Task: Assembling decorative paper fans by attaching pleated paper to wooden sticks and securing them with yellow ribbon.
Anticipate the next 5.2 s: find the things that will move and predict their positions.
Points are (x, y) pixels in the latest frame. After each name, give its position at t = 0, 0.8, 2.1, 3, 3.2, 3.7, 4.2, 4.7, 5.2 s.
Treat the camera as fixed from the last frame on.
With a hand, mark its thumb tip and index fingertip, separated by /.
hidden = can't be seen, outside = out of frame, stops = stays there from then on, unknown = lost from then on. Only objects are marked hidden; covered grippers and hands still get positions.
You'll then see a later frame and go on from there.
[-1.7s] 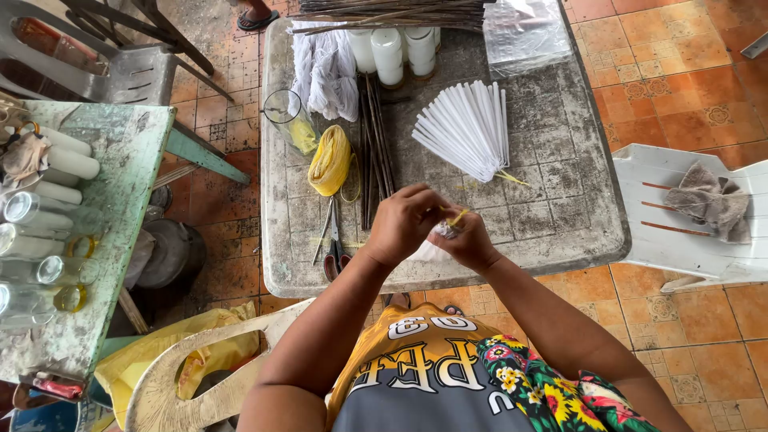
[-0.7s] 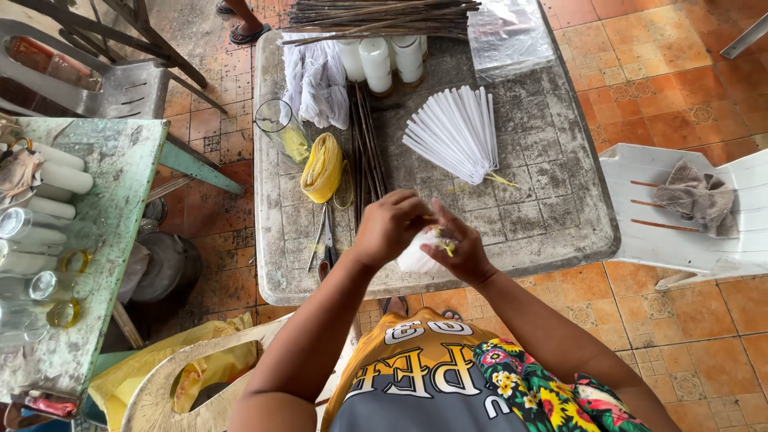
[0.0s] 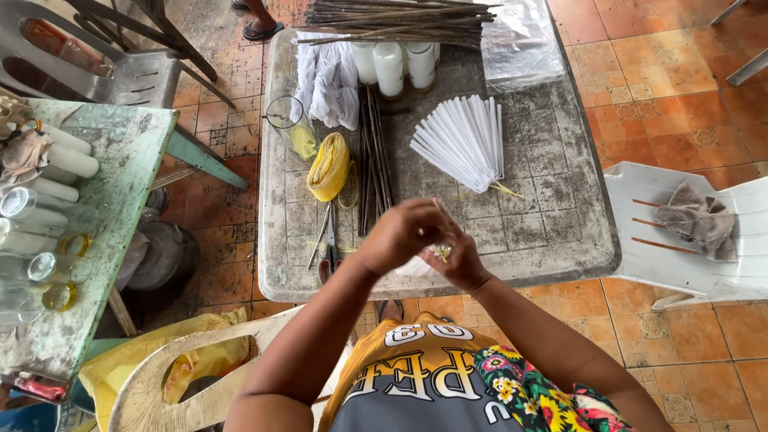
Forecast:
white fan bundle with yellow tie: (422, 260) (418, 252) (433, 246) (438, 242) (440, 251) (414, 252) (414, 251) (416, 250) (423, 245)
thin yellow ribbon strip: hidden hidden (357, 246) (339, 258) (334, 260) (330, 259) (325, 257) (317, 264) (320, 262)
left hand: (451, 234)/(449, 228) (397, 271)/(387, 202) (450, 256)/(450, 225) (447, 242)/(438, 226) (451, 249)/(434, 234) (432, 217)/(430, 215) (430, 215)/(422, 215) (422, 231)/(418, 229) (429, 271)/(427, 205)
right hand: (419, 252)/(434, 200) (415, 240)/(416, 241) (435, 244)/(435, 239) (419, 257)/(412, 233) (415, 252)/(417, 245) (414, 238)/(409, 237) (410, 235)/(413, 230) (405, 247)/(410, 237) (407, 244)/(408, 239)

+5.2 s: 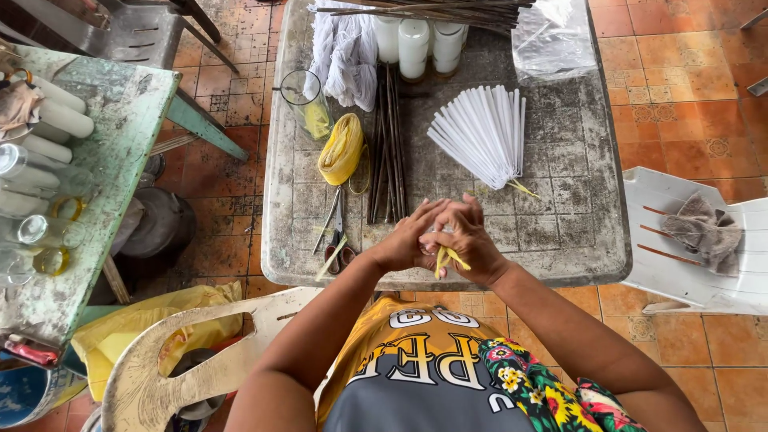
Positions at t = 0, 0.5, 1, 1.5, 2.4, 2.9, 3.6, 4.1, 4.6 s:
white fan bundle with yellow tie: (442, 247) (448, 252) (459, 246) (447, 250) (456, 253) (435, 261) (423, 235) (426, 232) (435, 237)
thin yellow ribbon strip: (332, 257) (335, 259) (352, 235) (359, 237) (355, 237) (361, 239) (368, 241) (372, 177) (446, 201)
left hand: (445, 275)/(447, 205) (456, 274)/(461, 231) (465, 260)/(465, 238) (468, 262)/(471, 242) (470, 254)/(456, 237) (480, 259)/(467, 231) (343, 233)/(339, 230) (370, 200)/(370, 201) (426, 217)/(422, 215)
right hand: (425, 246)/(426, 240) (425, 246)/(436, 242) (460, 269)/(456, 225) (455, 244)/(466, 245) (427, 253)/(421, 238) (413, 238)/(412, 239) (431, 220)/(440, 233) (440, 213)/(445, 228) (439, 211)/(442, 227)

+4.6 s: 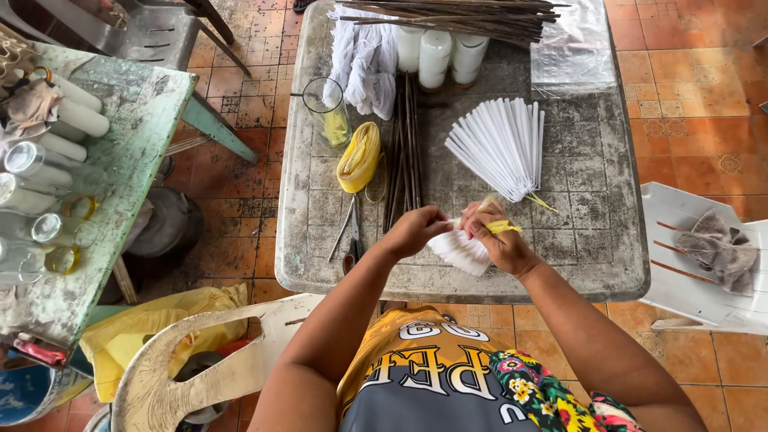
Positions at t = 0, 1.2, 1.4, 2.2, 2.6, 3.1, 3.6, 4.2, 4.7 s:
white fan bundle with yellow tie: (463, 250) (456, 240) (450, 240) (451, 244) (451, 245) (452, 250) (453, 252) (460, 257) (443, 256)
thin yellow ribbon strip: (473, 212) (440, 210) (407, 161) (446, 218) (463, 216) (453, 220) (452, 224) (442, 238) (438, 234)
left hand: (450, 228)/(446, 226) (428, 215)/(429, 219) (393, 190)/(395, 192) (429, 216)/(432, 218) (453, 217)/(454, 214) (456, 221)/(458, 220) (447, 228)/(449, 225) (437, 233)/(436, 234) (431, 236)/(430, 240)
right hand: (469, 223)/(469, 239) (466, 221)/(467, 235) (456, 233)/(463, 244) (459, 235)/(468, 236) (454, 237)/(465, 233) (454, 239)/(469, 233) (454, 238)/(466, 234) (453, 248)/(464, 238) (447, 229)/(459, 228)

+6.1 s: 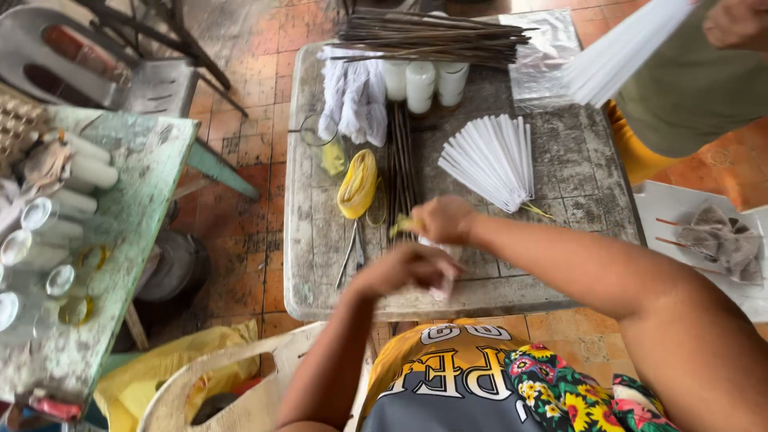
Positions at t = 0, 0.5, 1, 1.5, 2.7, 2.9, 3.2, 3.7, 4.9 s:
white fan bundle with yellow tie: (442, 258) (428, 231) (413, 244) (420, 264) (431, 241) (429, 244) stops
thin yellow ribbon strip: hidden hidden hidden (465, 266) hidden hidden (440, 222) (428, 228) (419, 217)
left hand: (451, 262)/(461, 271) (472, 250)/(473, 255) (476, 237)/(479, 241) (449, 199)/(453, 210) (443, 202)/(447, 215) (442, 201)/(447, 215) (436, 196)/(443, 210) (411, 202)/(419, 213) (404, 197)/(415, 202)
right hand: (414, 240)/(424, 235) (404, 267)/(407, 258) (408, 268)/(412, 257) (408, 265)/(417, 252) (421, 240)/(449, 224) (424, 241)/(452, 235) (442, 237)/(456, 242) (444, 238)/(453, 244) (423, 264)/(429, 226)

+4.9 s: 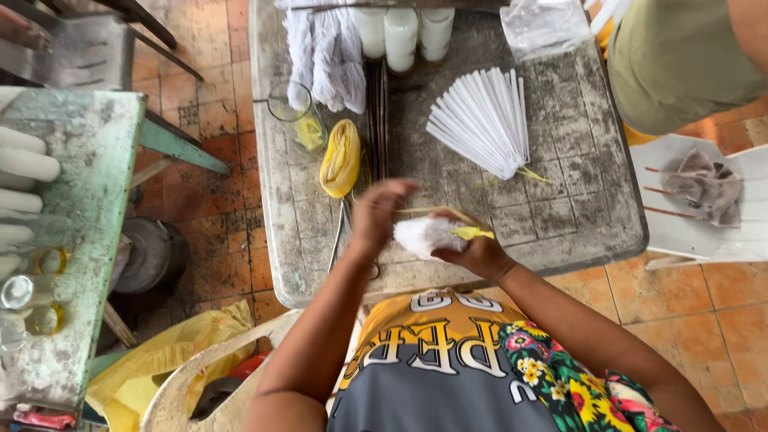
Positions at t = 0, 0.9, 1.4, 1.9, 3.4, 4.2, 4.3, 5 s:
white fan bundle with yellow tie: (427, 235) (462, 229) (429, 249) (458, 248) (441, 262) (440, 258) (441, 259) (434, 258)
thin yellow ribbon strip: (420, 210) (362, 246) (377, 241) (394, 235) (392, 182) (407, 214) (413, 216) (420, 263)
left hand: (402, 188)/(415, 192) (454, 231)/(450, 224) (442, 280)/(427, 208) (477, 249)/(475, 229) (484, 259)/(468, 240) (394, 228)/(409, 210) (415, 230)/(397, 200) (413, 278)/(416, 280)
right hand: (425, 256)/(429, 214) (427, 237)/(431, 226) (432, 251)/(417, 241) (444, 261)/(412, 225) (435, 250)/(427, 233) (435, 234)/(438, 247) stops

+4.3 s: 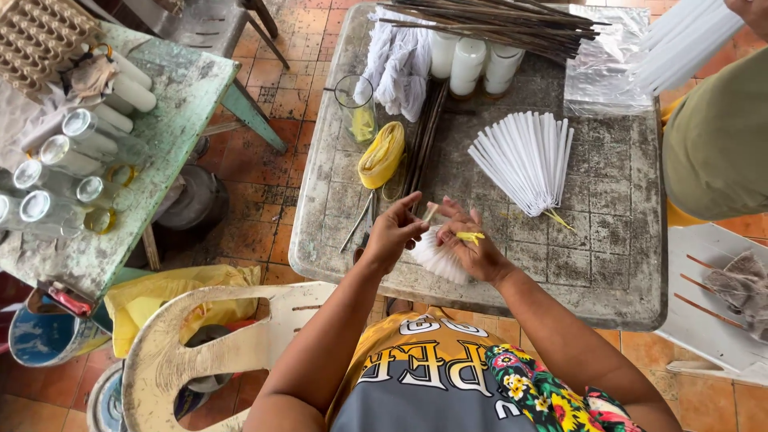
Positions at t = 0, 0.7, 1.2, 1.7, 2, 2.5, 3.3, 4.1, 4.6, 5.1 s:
white fan bundle with yellow tie: (440, 254) (436, 254) (433, 254) (424, 252) (426, 250) (430, 249) (428, 256) (432, 266) (420, 259) (432, 274)
thin yellow ribbon strip: (428, 214) (423, 260) (417, 243) (351, 205) (443, 221) (497, 216) (492, 215) (410, 249) (476, 225) (474, 216)
left hand: (426, 226)/(418, 196) (413, 271)/(414, 274) (404, 258)/(404, 241) (343, 223)/(346, 226) (435, 221)/(437, 217) (435, 223)/(437, 220) (423, 240)/(423, 239) (413, 263)/(412, 262) (457, 289)/(455, 288) (414, 184)/(425, 194)
right hand: (441, 231)/(440, 245) (443, 230)/(444, 244) (441, 230)/(443, 245) (431, 239)/(439, 253) (431, 247)/(444, 248) (436, 241)/(446, 238) (428, 247)/(441, 244) (423, 240)/(434, 237) (405, 246)/(426, 249) (418, 253)/(429, 251)

